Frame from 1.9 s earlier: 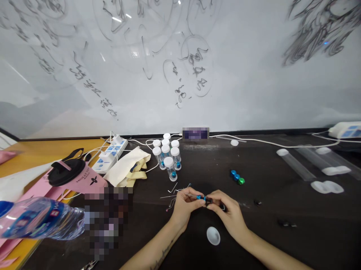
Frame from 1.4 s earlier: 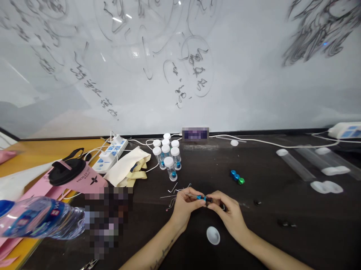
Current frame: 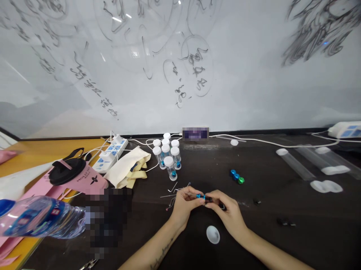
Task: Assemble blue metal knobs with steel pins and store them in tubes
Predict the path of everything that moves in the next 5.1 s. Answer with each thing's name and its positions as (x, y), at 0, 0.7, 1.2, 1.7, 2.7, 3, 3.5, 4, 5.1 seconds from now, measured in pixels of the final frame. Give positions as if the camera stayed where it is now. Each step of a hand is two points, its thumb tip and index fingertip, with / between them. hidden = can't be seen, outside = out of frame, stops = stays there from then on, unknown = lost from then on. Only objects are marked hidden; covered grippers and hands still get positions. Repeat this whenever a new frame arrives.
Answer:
right hand: (208, 202)/(206, 200) (210, 199)/(207, 197) (209, 200)/(207, 199) (209, 201)/(207, 199) (209, 199)/(209, 198) (209, 199)/(208, 192) (211, 197)/(208, 197) (209, 198)/(206, 197) (211, 196)/(211, 206)

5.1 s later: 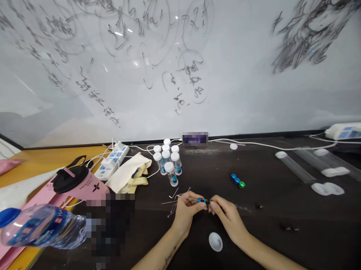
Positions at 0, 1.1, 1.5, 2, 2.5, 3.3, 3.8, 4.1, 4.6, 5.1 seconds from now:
right hand: (212, 201)/(212, 212) (208, 205)/(208, 206) (209, 204)/(208, 205) (210, 203)/(209, 203) (210, 205)/(209, 205) (209, 205)/(213, 212) (210, 204)/(215, 214) (208, 203)/(210, 208) stops

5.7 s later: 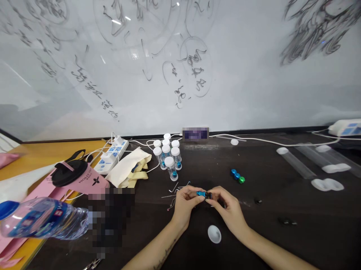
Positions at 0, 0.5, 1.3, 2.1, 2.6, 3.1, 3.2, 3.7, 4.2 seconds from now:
right hand: (208, 199)/(209, 199) (209, 200)/(209, 200) (209, 199)/(214, 207) (211, 199)/(214, 202) (210, 201)/(208, 197) (210, 198)/(213, 210) (210, 197)/(214, 211) (213, 195)/(209, 200) (210, 199)/(209, 196)

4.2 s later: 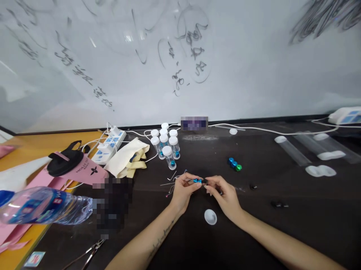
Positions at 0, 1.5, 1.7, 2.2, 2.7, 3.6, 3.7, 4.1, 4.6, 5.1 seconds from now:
blue metal knob assembly with steel pin and black end: (199, 181) (200, 190) (201, 191) (197, 194) stops
left hand: (202, 186)/(198, 180) (204, 195)/(200, 188) (205, 197)/(200, 190) (201, 200)/(196, 193) (200, 201)/(196, 194) (203, 205)/(197, 196) (203, 205)/(197, 197) (204, 205)/(198, 197) (203, 204)/(199, 195) (203, 203)/(198, 194)
right hand: (207, 186)/(206, 183) (208, 194)/(208, 191) (208, 192)/(208, 194) (210, 192)/(204, 188) (207, 194)/(203, 194) (210, 190)/(204, 196) (211, 189)/(204, 193) (211, 187)/(206, 195) stops

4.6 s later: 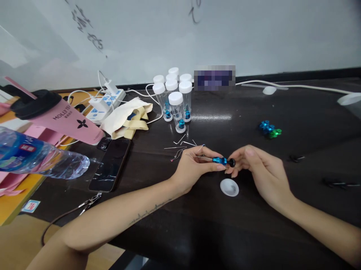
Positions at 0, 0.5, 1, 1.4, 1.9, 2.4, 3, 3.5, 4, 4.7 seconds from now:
right hand: (245, 149)/(232, 158) (245, 147)/(231, 158) (249, 147)/(230, 155) (250, 147)/(230, 154) (252, 147)/(231, 156) (253, 147)/(231, 156) (234, 157)/(229, 151) (229, 160)/(228, 158) (231, 158)/(229, 165) (242, 153)/(226, 157)

